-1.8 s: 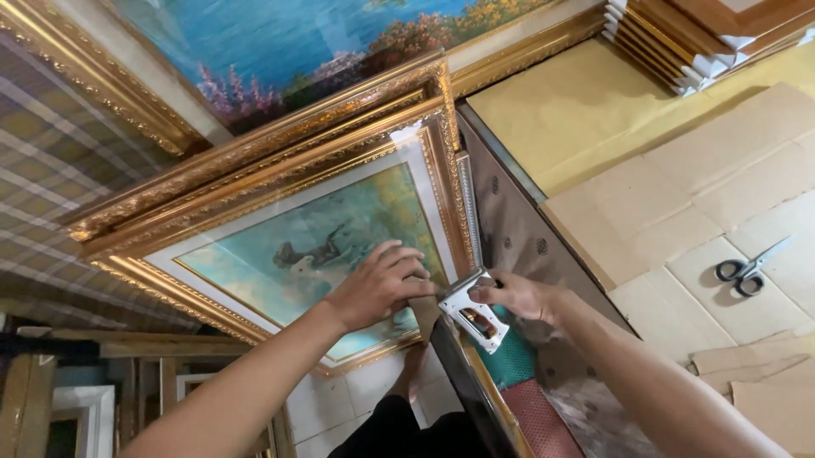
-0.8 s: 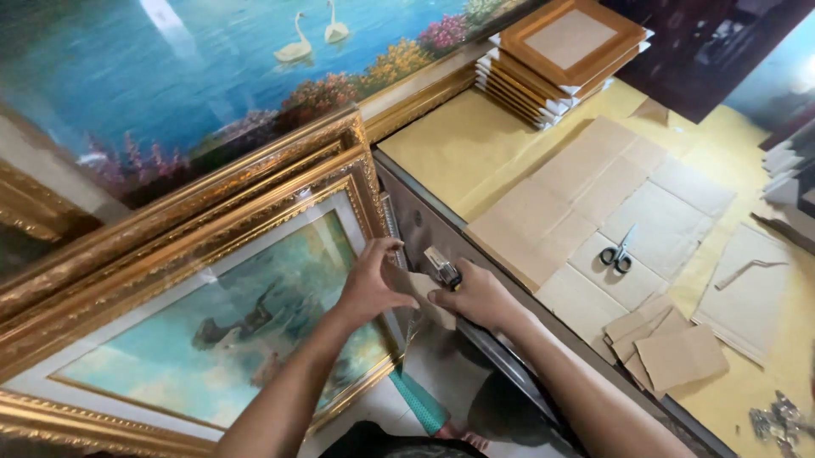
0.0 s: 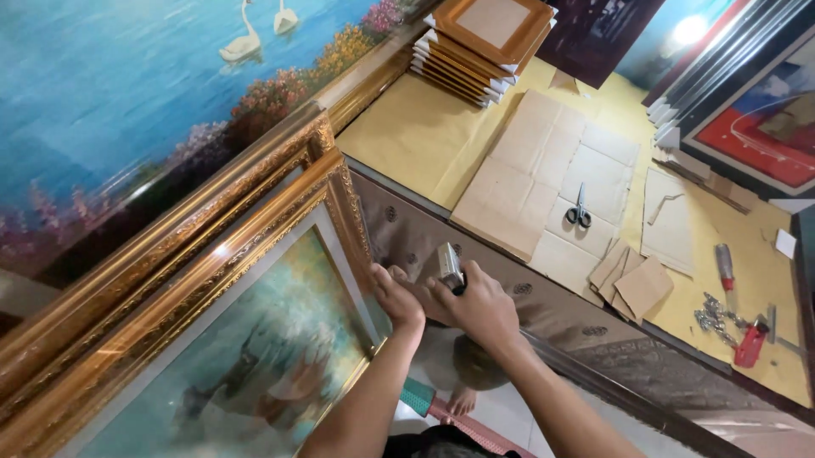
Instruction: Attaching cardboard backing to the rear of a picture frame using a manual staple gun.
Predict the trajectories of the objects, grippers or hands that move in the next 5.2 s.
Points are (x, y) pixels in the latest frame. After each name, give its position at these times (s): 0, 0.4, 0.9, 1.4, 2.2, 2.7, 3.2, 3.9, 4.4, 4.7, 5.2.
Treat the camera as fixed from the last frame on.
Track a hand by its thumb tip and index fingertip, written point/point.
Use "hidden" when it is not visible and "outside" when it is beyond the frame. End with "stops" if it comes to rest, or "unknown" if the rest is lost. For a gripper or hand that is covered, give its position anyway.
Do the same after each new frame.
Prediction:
silver staple gun: (451, 267) (443, 277) (437, 285) (442, 278) (466, 283) (443, 338) (462, 357) (444, 335) (436, 350) (442, 329) (449, 330)
large dark picture frame: (573, 401) (572, 422) (562, 423) (559, 426) (536, 409) (514, 423) (498, 413) (499, 419) (490, 421) (491, 410) (511, 411)
folded cardboard piece: (423, 296) (419, 295) (416, 309) (415, 317) (451, 344) (429, 372) (419, 374) (422, 381) (417, 383) (419, 371) (436, 367)
left hand: (378, 262)/(399, 265) (394, 257)/(416, 285) (455, 268)/(445, 282) (392, 328)/(425, 301) (405, 312)/(434, 315) (389, 337)/(422, 346) (382, 338)/(413, 346) (379, 345)/(413, 359) (381, 345)/(391, 340) (377, 345)/(401, 339) (404, 337)/(417, 337)
right hand: (426, 282)/(455, 276) (422, 296)/(447, 291) (414, 313)/(443, 293) (412, 299)/(443, 291) (485, 315)/(477, 300) (453, 305)/(456, 335) (456, 325)/(461, 353) (458, 316)/(455, 321) (439, 350)/(432, 359) (464, 329)/(456, 335) (467, 320)/(462, 322)

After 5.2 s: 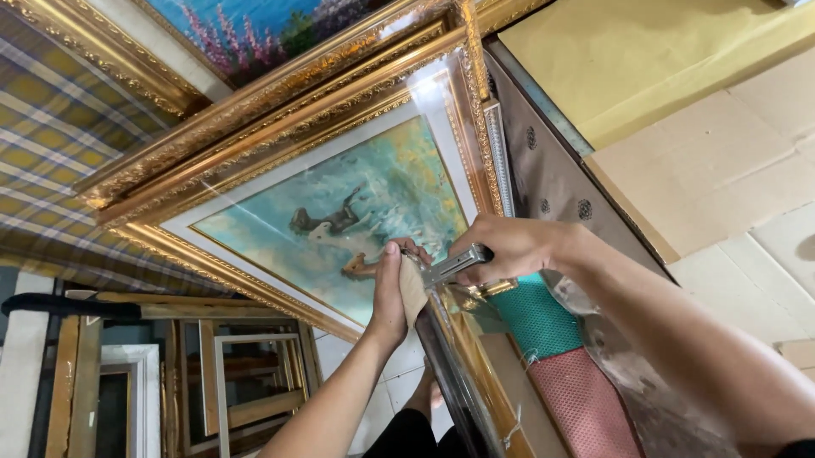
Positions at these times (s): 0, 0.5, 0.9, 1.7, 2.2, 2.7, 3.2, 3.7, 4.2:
silver staple gun: (458, 267) (453, 264) (586, 234) (707, 210) stops
large dark picture frame: (461, 382) (459, 386) (492, 386) (595, 455) outside (572, 453) outside outside outside
folded cardboard piece: (413, 288) (407, 290) (438, 277) (529, 226) (533, 220) (513, 226) (511, 229) (520, 244) (563, 297)
left hand: (392, 239)/(415, 251) (390, 240)/(416, 253) (427, 228)/(443, 246) (522, 173)/(533, 195) (526, 173)/(542, 193) (506, 180)/(528, 185) (494, 181)/(515, 189) (504, 205)/(531, 225) (562, 250)/(581, 282)
right hand: (466, 262)/(470, 265) (440, 276)/(459, 280) (575, 269)/(596, 237) (661, 366)/(695, 385) (681, 379)/(682, 407) outside outside outside unknown

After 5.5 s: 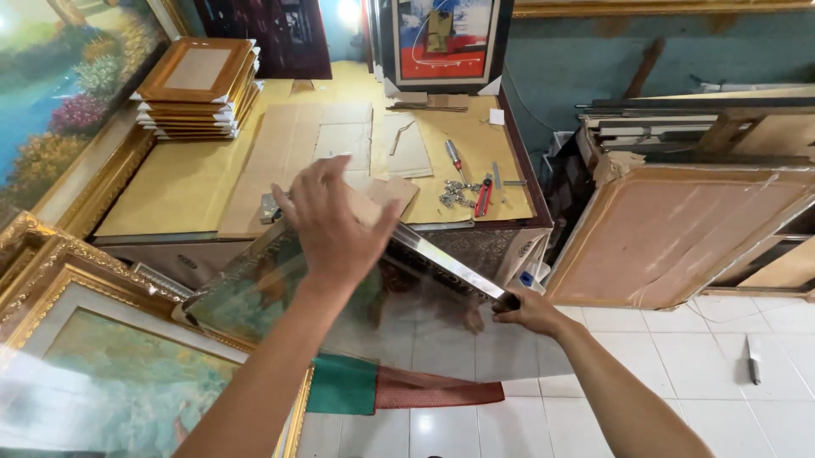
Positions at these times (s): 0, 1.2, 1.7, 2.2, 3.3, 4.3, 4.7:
large dark picture frame: (382, 305) (481, 340) (533, 313) (522, 300) (378, 284) (321, 279) (337, 267)
left hand: (397, 198)/(353, 153) (452, 286)/(457, 259) (431, 322)/(432, 294) (503, 205)/(496, 197) (251, 192)/(263, 215) (206, 220)/(181, 202) (324, 213)/(315, 215)
right hand: (492, 321)/(495, 307) (596, 280)/(618, 259) (545, 285)/(556, 254) (456, 279)/(468, 250) (461, 226)/(486, 203) (348, 220)/(378, 232) (341, 198)/(364, 218)

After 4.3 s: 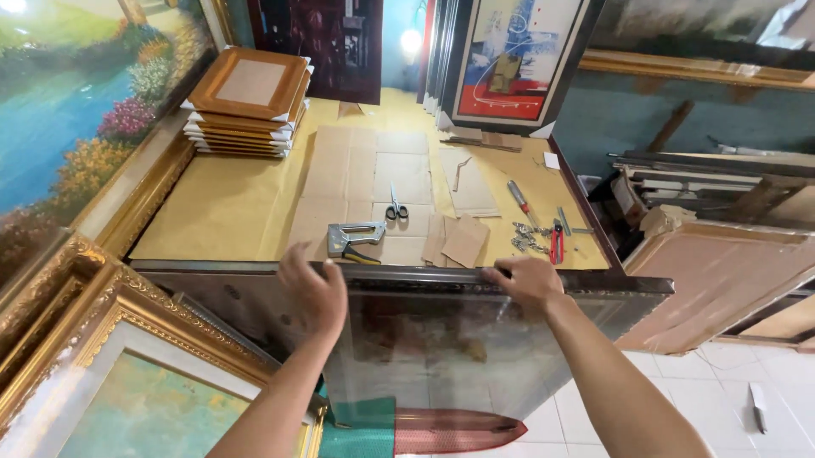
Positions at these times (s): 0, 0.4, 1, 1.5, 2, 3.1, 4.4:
large dark picture frame: (458, 337) (460, 321) (489, 304) (497, 295) (495, 308) (538, 309) (572, 303)
folded cardboard piece: (465, 240) (465, 240) (470, 229) (482, 224) (556, 202) (635, 284) (637, 267)
left hand: (328, 263)/(308, 243) (443, 259)/(424, 259) (453, 245)/(429, 256) (455, 233)/(435, 251) (460, 241)/(440, 255) (669, 292)/(660, 256) (678, 275)/(649, 250)
right hand: (481, 272)/(504, 284) (476, 248)/(487, 268) (452, 259)/(462, 231) (491, 218)/(504, 211) (591, 220)/(597, 210) (687, 296)/(689, 284) (677, 298)/(701, 274)

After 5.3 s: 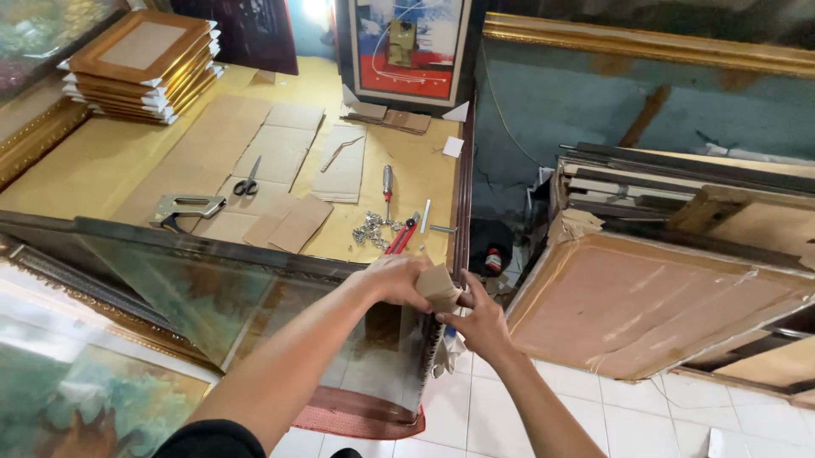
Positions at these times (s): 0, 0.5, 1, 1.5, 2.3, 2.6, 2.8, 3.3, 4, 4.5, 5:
silver staple gun: (186, 210) (186, 210) (184, 215) (179, 186) (479, 281) (464, 346) (459, 371) (451, 400) (446, 404) (448, 400) (457, 326)
large dark picture frame: (280, 318) (239, 303) (256, 300) (268, 303) (320, 288) (324, 295) (313, 319) (316, 345) (306, 359) (301, 358) (305, 313)
folded cardboard piece: (438, 288) (439, 290) hidden hidden (441, 284) (444, 329) (435, 366) (435, 401) (431, 419) (431, 418) (437, 352)
left hand: (432, 313)/(435, 271) (427, 312)/(430, 286) (107, 415)/(89, 391) (112, 407)/(90, 381) (441, 308)/(434, 279) (447, 350)/(453, 313) (438, 387)/(452, 345) (436, 417)/(451, 372) (441, 432)/(439, 390) (437, 427)/(441, 389) (450, 376)/(444, 334)
right hand: (438, 320)/(463, 273) (332, 192)/(330, 182) (171, 210)/(187, 200) (155, 188)/(185, 186) (484, 261)/(479, 270) (477, 316)/(482, 330) (472, 340)/(468, 348) (455, 374)/(448, 377) (458, 370)/(450, 374) (449, 389)/(451, 396) (457, 362)/(444, 328)

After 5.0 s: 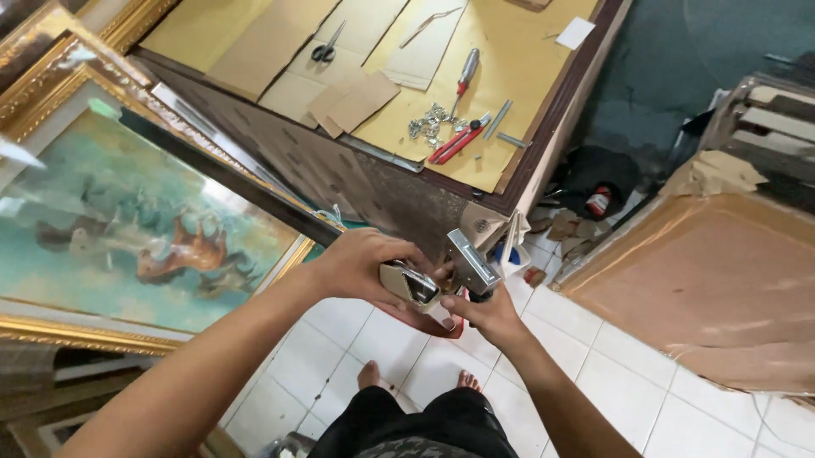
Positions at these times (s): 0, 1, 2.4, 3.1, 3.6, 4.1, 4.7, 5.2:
silver staple gun: (471, 266) (459, 277) (480, 248) (440, 298) (414, 348) (412, 336) (367, 343) (375, 302)
large dark picture frame: (274, 206) (264, 214) (282, 202) (249, 257) (246, 293) (240, 287) (224, 297) (223, 282)
folded cardboard piece: (407, 286) (423, 253) (450, 254) (395, 357) (372, 387) (369, 370) (357, 390) (364, 374)
left hand: (411, 314)/(424, 271) (414, 264)/(397, 239) (461, 288)/(449, 233) (420, 363)/(398, 334) (399, 396)/(374, 365) (406, 383)/(344, 358) (396, 398)/(334, 380) (400, 389)/(344, 363)
right hand: (436, 302)/(442, 264) (431, 266)/(442, 273) (449, 238)/(463, 241) (459, 316)/(434, 298) (401, 331)/(409, 337) (421, 347)/(405, 339) (359, 358)/(379, 349) (371, 310)/(388, 303)

